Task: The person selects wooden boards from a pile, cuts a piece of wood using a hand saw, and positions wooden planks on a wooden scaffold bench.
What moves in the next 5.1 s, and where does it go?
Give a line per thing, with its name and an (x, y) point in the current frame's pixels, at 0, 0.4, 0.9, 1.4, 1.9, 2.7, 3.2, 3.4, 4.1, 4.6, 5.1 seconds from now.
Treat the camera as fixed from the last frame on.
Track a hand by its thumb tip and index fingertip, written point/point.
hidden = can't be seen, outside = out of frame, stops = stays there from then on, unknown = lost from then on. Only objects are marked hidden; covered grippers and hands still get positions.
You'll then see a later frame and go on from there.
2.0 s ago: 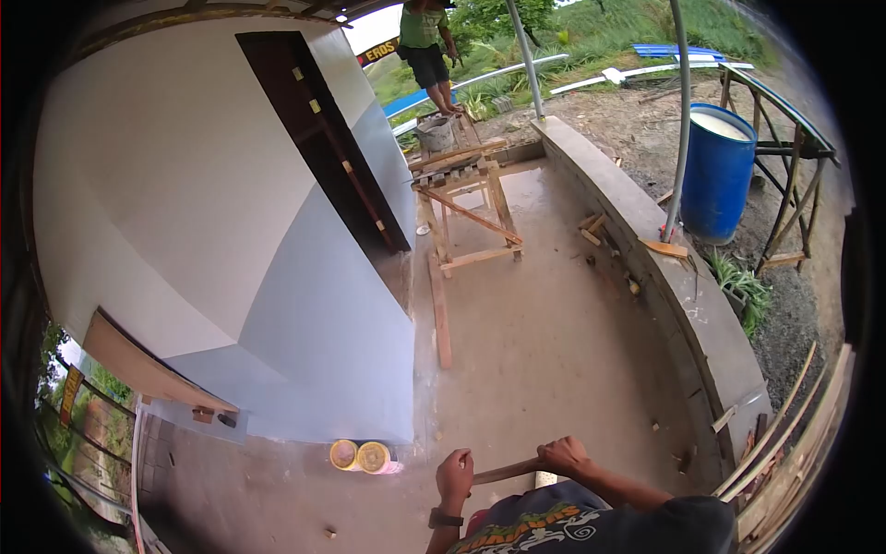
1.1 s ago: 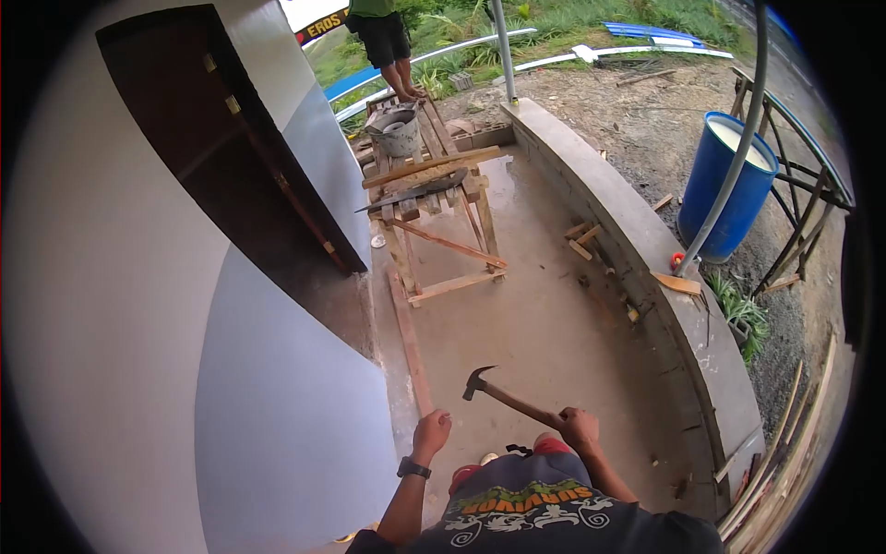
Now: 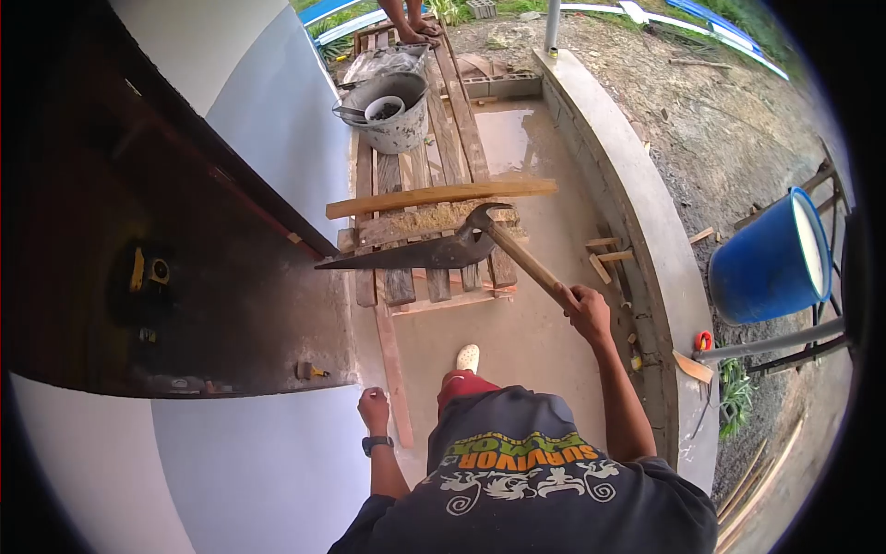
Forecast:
claw hammer with wooden handle: (521, 258) (443, 227) (441, 221) (441, 221) (441, 221) (441, 221) (441, 221) (441, 221) (441, 221) (433, 216) (597, 258)
short wooden batten: (442, 194) (442, 194) (451, 191) (443, 200) (490, 188) (571, 146) (571, 68) (528, 53) (463, 33) hidden hidden
left hand: (378, 390)/(377, 390) (337, 217)/(333, 214) (360, 196)/(355, 183) (386, 220)/(401, 246) (482, 179)/(507, 191) (581, 127)/(627, 151) (546, 160)/(566, 170) (522, 187)/(536, 193) (443, 292)/(446, 295) (430, 259)/(430, 260) (492, 257)/(492, 259)
right hand: (560, 286)/(566, 306) (487, 219)/(507, 228) (495, 194)/(503, 192) (550, 269)/(549, 273) (538, 285)/(538, 287) (549, 160)/(548, 132) (570, 63)/(553, 53) (538, 33)/(529, 31) (456, 199)/(455, 184) (461, 223)/(466, 208) (585, 285)/(596, 290)

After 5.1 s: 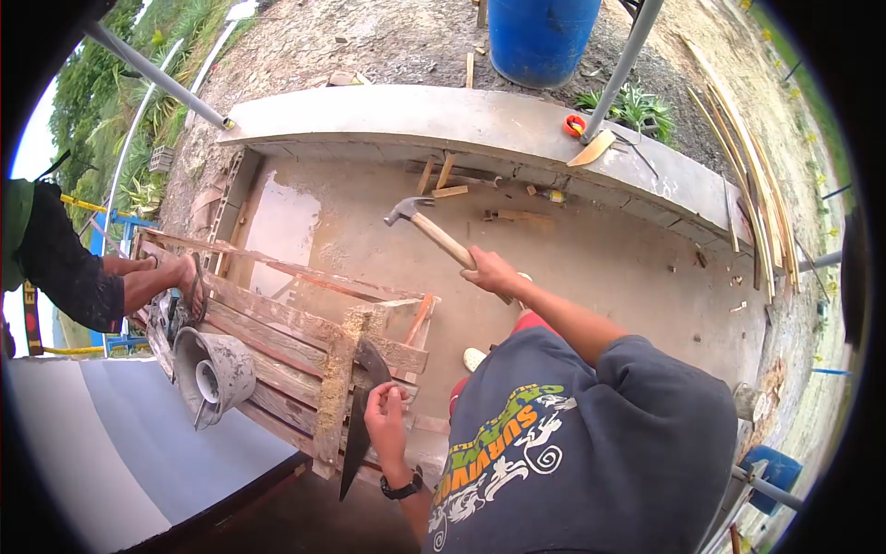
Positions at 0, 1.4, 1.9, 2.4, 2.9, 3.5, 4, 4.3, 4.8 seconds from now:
claw hammer with wooden handle: (440, 238) (540, 149) stops
left hand: (392, 391)/(393, 387) (486, 205)/(483, 212) (626, 196)/(619, 201) (685, 215)/(681, 220) (765, 253)/(757, 255) (768, 279)/(762, 283) (763, 282)/(758, 284) (772, 270)/(768, 273) (785, 246)/(783, 248)
right hand: (463, 276)/(473, 260) (630, 265)/(631, 270) (676, 311)/(672, 317) (753, 280)/(754, 284) (777, 285)/(779, 289) (781, 276)/(784, 276) (789, 257)/(792, 255) (786, 251)/(787, 247) (799, 245)/(794, 241)

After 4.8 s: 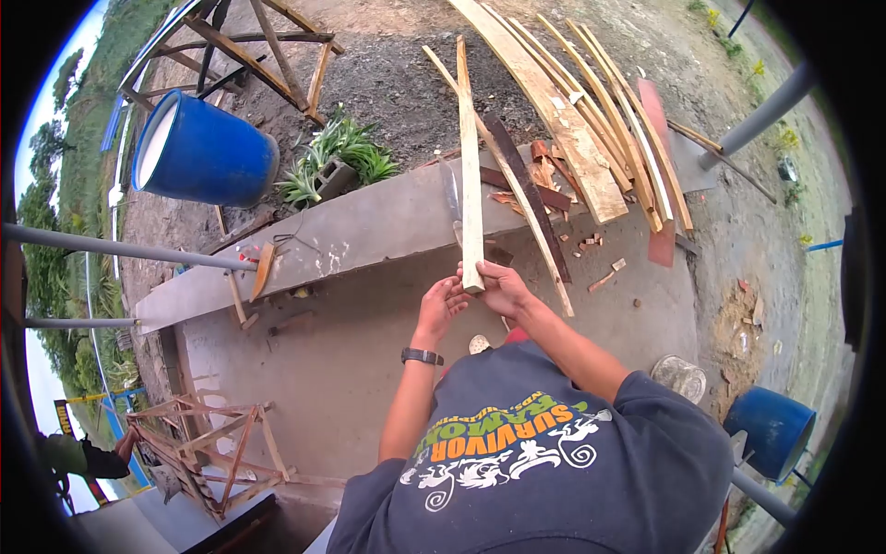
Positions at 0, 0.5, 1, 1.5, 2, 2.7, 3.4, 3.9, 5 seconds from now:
long pale wooden strip: (469, 155) (484, 156) (528, 156) stops
long square wooden batten: (634, 118) (634, 118) (634, 118) (634, 118) (634, 118) (634, 128) (631, 131) (622, 207) (455, 359)
left hand: (448, 280)/(458, 279) (464, 259)/(472, 259) (453, 307)/(453, 310) (442, 346)/(444, 351) unknown
right hand: (480, 263)/(462, 262) (507, 248)/(486, 253) (565, 272)/(567, 277) (589, 279)/(593, 279) unknown

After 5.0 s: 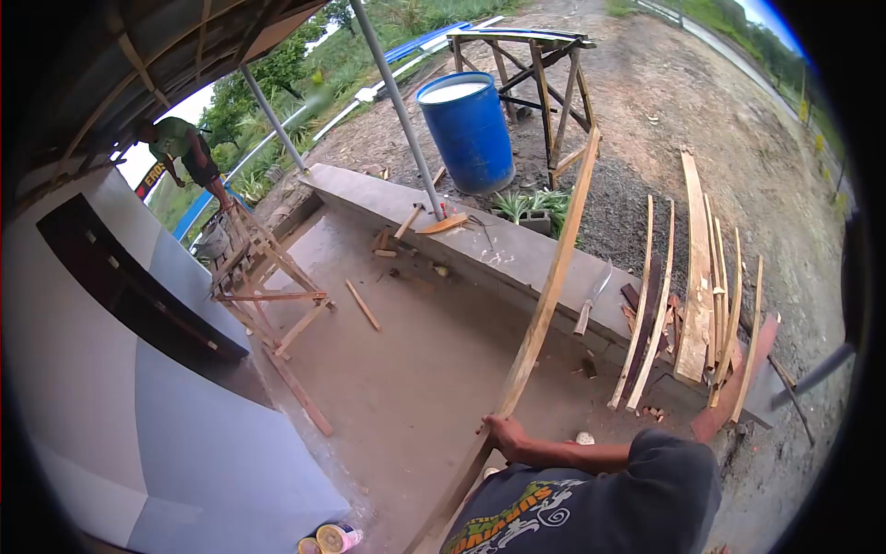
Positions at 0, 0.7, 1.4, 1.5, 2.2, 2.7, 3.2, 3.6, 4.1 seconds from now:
hand saw with dark handle: (238, 263) (238, 263) (238, 263) (238, 263) (238, 263) (238, 263) (238, 263) (238, 263) (242, 241)
long square wooden batten: (532, 346) (259, 354) (240, 331) (226, 331) (182, 268) (252, 185) (207, 262) (198, 284) (200, 271)
left hand: (420, 545)/(401, 543) (409, 545)/(396, 549) (180, 345)/(169, 334) (171, 336)/(161, 327) (157, 236)/(158, 243) (213, 199)/(207, 194) (213, 255)/(208, 249) (221, 279)/(214, 275) (218, 260)/(210, 257)
right hand: (486, 417)/(487, 419) (321, 407)/(331, 407) (265, 311)/(261, 317) (262, 311)/(259, 317) (215, 287)/(209, 293) (212, 261)/(207, 272) (226, 264)/(224, 260) (237, 261)/(233, 256) (257, 231)/(247, 226)

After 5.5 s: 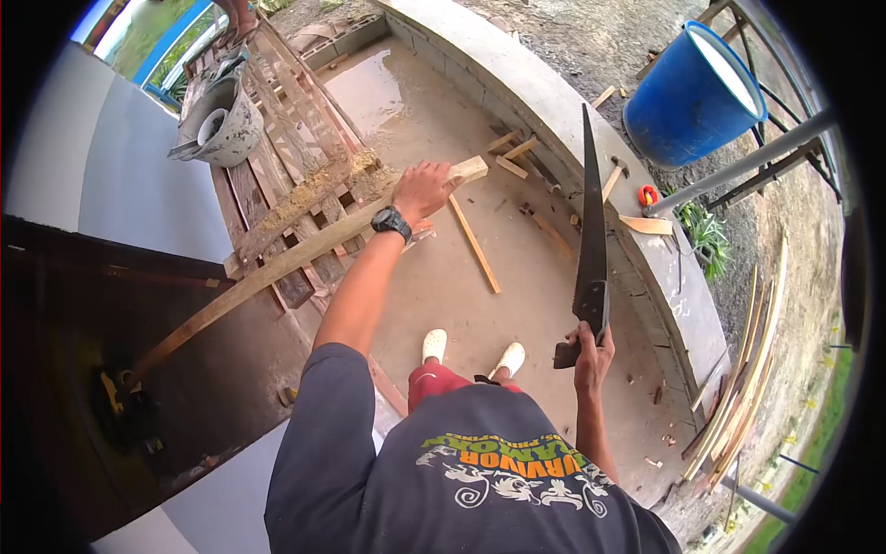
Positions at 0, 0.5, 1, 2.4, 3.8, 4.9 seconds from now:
hand saw with dark handle: (592, 249) (563, 222) (502, 99) (597, 167) (568, 175) (537, 94)
long square wooden batten: (298, 256) (336, 229) (295, 250) (382, 184) stops
left hand: (463, 182)/(445, 171) (451, 146)/(427, 137) (443, 148)/(417, 142) (505, 105)/(481, 122) (509, 117)/(484, 130) (501, 116)/(486, 136)
right hand: (583, 323)/(581, 322) (580, 287)/(586, 252) (509, 166)/(519, 140) (612, 215)/(615, 185) (607, 216)/(607, 187) (551, 152)/(551, 133)

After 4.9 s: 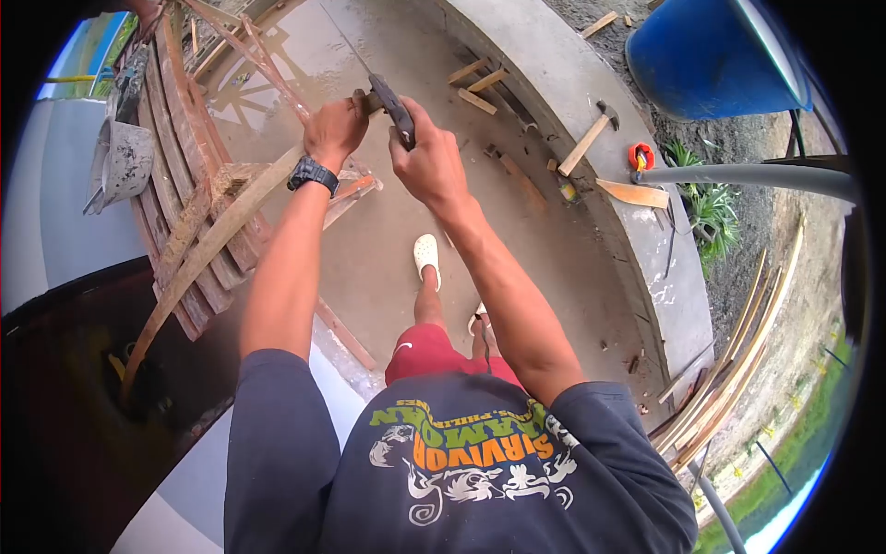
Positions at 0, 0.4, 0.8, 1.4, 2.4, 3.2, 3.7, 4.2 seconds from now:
hand saw with dark handle: (368, 72) (419, 155) (453, 205) (372, 71) (402, 120) (382, 83) (404, 120) (436, 182)
long square wooden batten: (215, 240) (225, 224) stops
right hand: (414, 159)/(420, 122) (457, 241)/(463, 195) (479, 281)/(486, 238) (411, 152)/(418, 115) (433, 196)/(439, 158) (410, 158)/(418, 126) (431, 199)/(438, 160) (457, 245)/(462, 207)

